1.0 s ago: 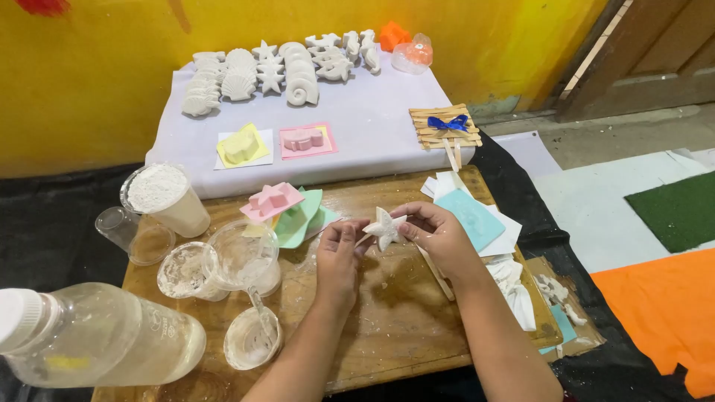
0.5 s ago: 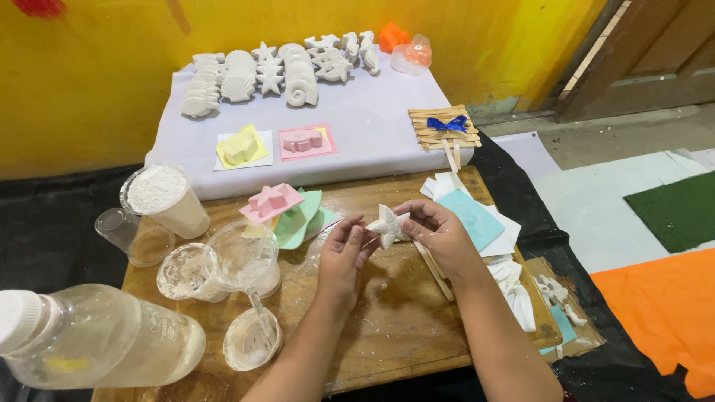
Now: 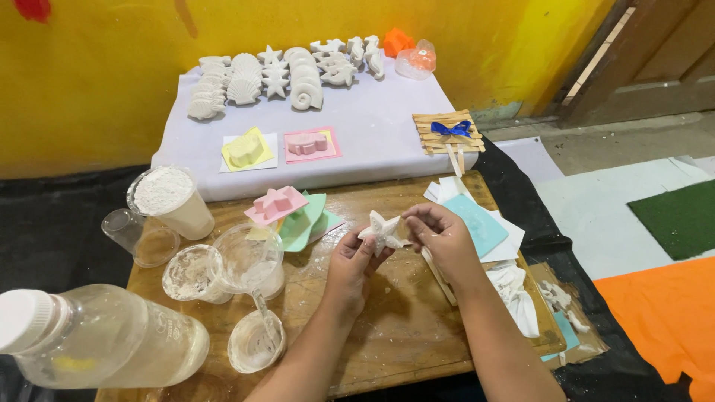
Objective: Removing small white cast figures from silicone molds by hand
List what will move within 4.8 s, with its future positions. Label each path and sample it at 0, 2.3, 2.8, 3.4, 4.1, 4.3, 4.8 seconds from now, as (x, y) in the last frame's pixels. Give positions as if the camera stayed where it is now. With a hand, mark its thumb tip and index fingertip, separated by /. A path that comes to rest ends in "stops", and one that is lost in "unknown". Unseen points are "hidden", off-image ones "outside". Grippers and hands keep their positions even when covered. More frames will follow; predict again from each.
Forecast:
white starfish cast: (382, 231) (255, 96) (258, 96) (266, 95) stops
pink square backing sheet: (333, 146) (333, 146) (333, 146) (333, 146) (333, 146) (333, 146) (327, 161)
right hand: (409, 221)/(404, 214) (270, 92)/(263, 89) (279, 96)/(266, 88) (306, 104)/(301, 92) (304, 152)/(305, 139) (302, 154)/(308, 140) (296, 146)/(303, 133)

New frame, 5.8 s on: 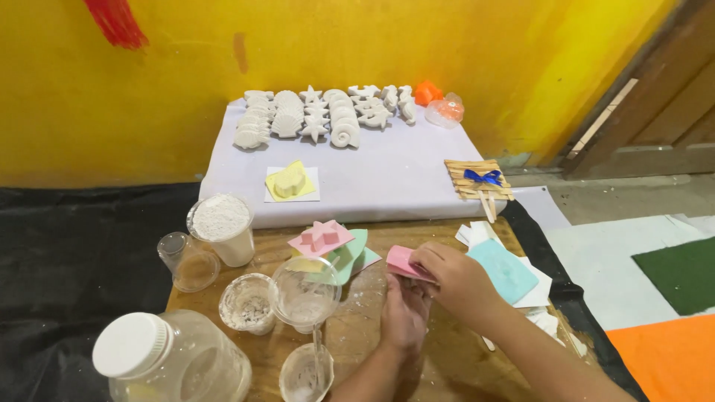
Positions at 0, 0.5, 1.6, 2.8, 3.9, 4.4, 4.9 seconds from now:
pink silicone fish mold: (408, 267) (417, 279) (390, 277) (409, 284) stops
pink square backing sheet: (409, 260) (484, 242) (526, 277) stops
left hand: (389, 275)/(413, 259) (400, 280)/(417, 265) (411, 271)/(406, 260) (396, 268)/(413, 256) (397, 266)/(402, 271) stops
right hand: (427, 279)/(416, 265) (500, 251)/(489, 244) (437, 275)/(439, 279) (434, 270)/(439, 277) (439, 264)/(439, 270) stops

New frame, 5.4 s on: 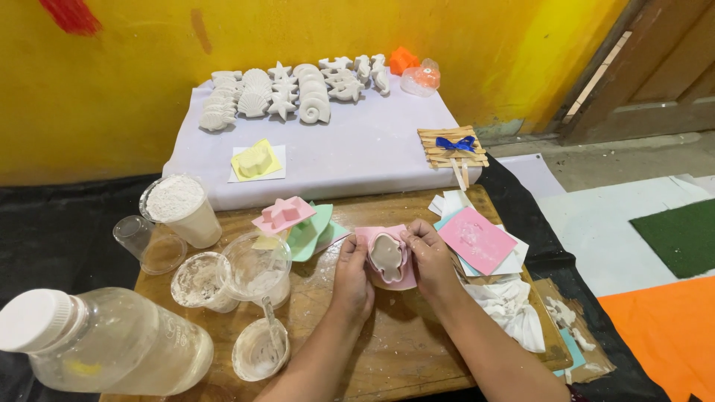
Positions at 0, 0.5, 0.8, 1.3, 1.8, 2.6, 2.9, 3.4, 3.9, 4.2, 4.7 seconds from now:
pink silicone fish mold: (387, 257) (387, 257) (384, 249) (396, 225) (391, 227) (416, 221) (403, 218) (396, 212) (404, 214) (404, 216) (384, 220)
white fish cast: (387, 257) (385, 261) (388, 254) (377, 241) (370, 243) (381, 240) (374, 239) (376, 243) (383, 245) (382, 246) (363, 245)
left hand: (360, 237)/(365, 243) (362, 234)/(369, 241) (359, 236)/(363, 244) (360, 236)/(376, 224) (390, 250)/(361, 218) (394, 259)/(371, 220) (392, 255)/(367, 224) (400, 254)/(376, 227) (401, 255)/(379, 226) (399, 256)/(378, 228) (380, 242)/(361, 226)
right hand: (403, 234)/(408, 242) (400, 235)/(407, 243) (405, 229)/(408, 235) (410, 228)/(414, 242) (385, 245)/(404, 216) (422, 223)/(446, 205) (401, 242)/(429, 205) (397, 232)/(403, 224) (415, 225)/(418, 224) (413, 225)/(416, 224) (393, 233)/(397, 239)

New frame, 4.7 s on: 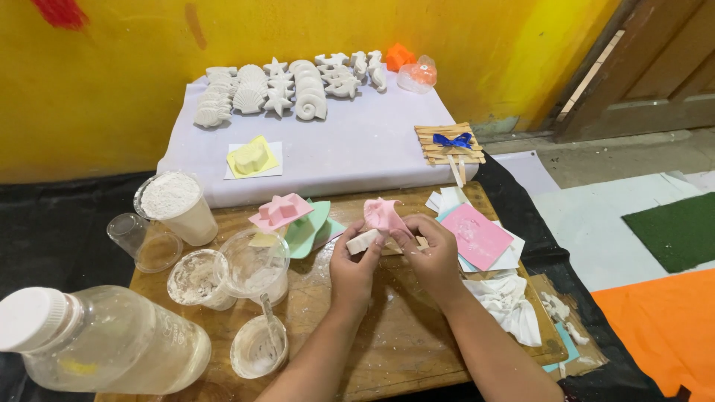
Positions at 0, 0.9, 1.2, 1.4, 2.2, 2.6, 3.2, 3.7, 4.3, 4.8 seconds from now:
pink silicone fish mold: (384, 217) (395, 221) (398, 220) (394, 219) (411, 220) (403, 227) (398, 247) (401, 230) (409, 230) (404, 242)
white fish cast: (363, 241) (377, 245) (376, 243) (371, 243) (376, 242) (366, 238) (371, 237) (399, 255) (405, 261) (370, 237)
left hand: (381, 239)/(360, 223) (390, 244)/(377, 230) (386, 241)/(378, 230) (381, 241)/(372, 226) (394, 256)/(361, 219) (386, 251)/(351, 218) (378, 244)/(354, 220) (413, 273)/(386, 232) (419, 278)/(391, 228) (383, 248)/(354, 218)
right hand: (393, 229)/(397, 236) (412, 221)/(405, 233) (411, 218)/(402, 227) (394, 225)/(391, 226) (415, 218)/(412, 206) (394, 232)/(397, 219) (397, 239)/(397, 221) (398, 233)/(406, 218) (398, 231)/(409, 227) (430, 213)/(417, 220)

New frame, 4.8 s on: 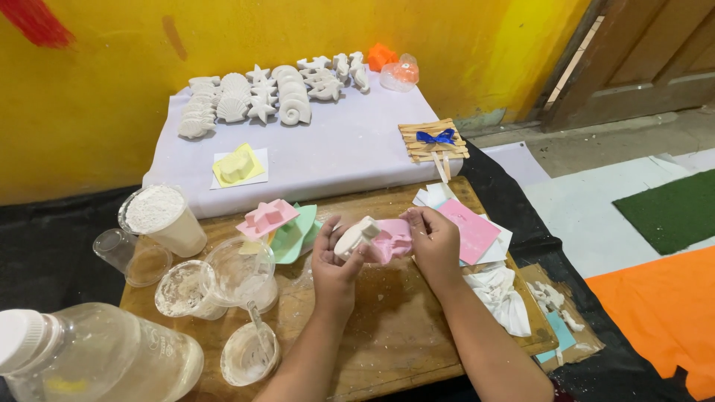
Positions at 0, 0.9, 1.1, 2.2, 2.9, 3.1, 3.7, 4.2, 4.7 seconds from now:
pink silicone fish mold: (389, 240) (381, 224) (386, 221) (396, 219) (402, 228) (397, 228) (348, 195) (341, 221) (341, 221)
white fish cast: (355, 238) (352, 236) (360, 238) (362, 241) (372, 249) (369, 248) (328, 240) (335, 240) (365, 247)
left hand: (369, 248)/(339, 220) (367, 244)/(335, 221) (374, 247)/(340, 222) (374, 250)/(344, 227) (393, 265)/(361, 236) (391, 263)/(359, 234) (350, 245)/(309, 229) (355, 245)/(315, 223) (377, 260)/(348, 224)
right hand: (413, 210)/(401, 218) (379, 234)/(388, 227) (382, 232)/(391, 221) (374, 234)/(392, 218) (388, 221)/(412, 224) (387, 225)/(405, 220) (360, 215)/(341, 193) (374, 205)/(379, 228) (374, 246)/(369, 223)

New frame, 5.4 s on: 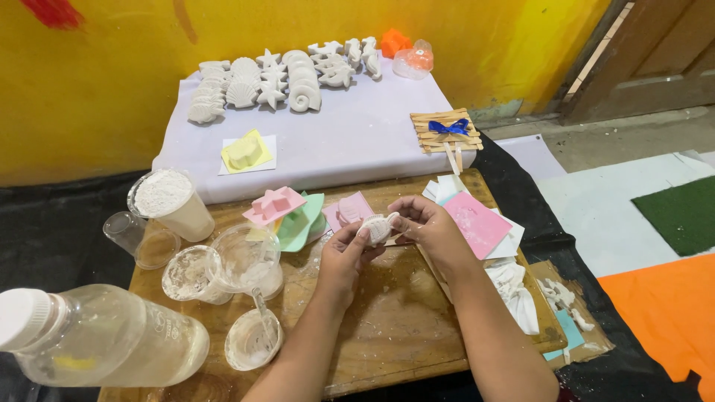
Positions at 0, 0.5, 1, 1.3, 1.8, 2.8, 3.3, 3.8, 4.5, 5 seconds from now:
white fish cast: (378, 229) (370, 228) (386, 219) (384, 218) (374, 222) (337, 233) (344, 240) (342, 239) (358, 239) (356, 241)
wooden craft stick: (396, 242) (396, 242) (396, 242) (396, 242) (394, 242) (389, 243) (393, 210) (407, 223) (393, 215) (369, 236)
left hand: (364, 228)/(370, 223) (359, 225)/(363, 218) (354, 224)/(364, 226) (357, 228)/(363, 217) (358, 224)/(361, 213) (317, 225)/(352, 210) (323, 227)/(360, 212) (321, 226)/(356, 213) (342, 227)/(366, 217) (343, 228)/(360, 210)
right hand: (390, 217)/(391, 207) (377, 243)/(376, 206) (392, 225)/(393, 196) (388, 234)/(392, 199) (377, 240)/(383, 203) (403, 248)/(403, 241) (396, 217)/(405, 211) (405, 207)/(402, 208) (391, 213)/(386, 220) (370, 233)/(368, 229)

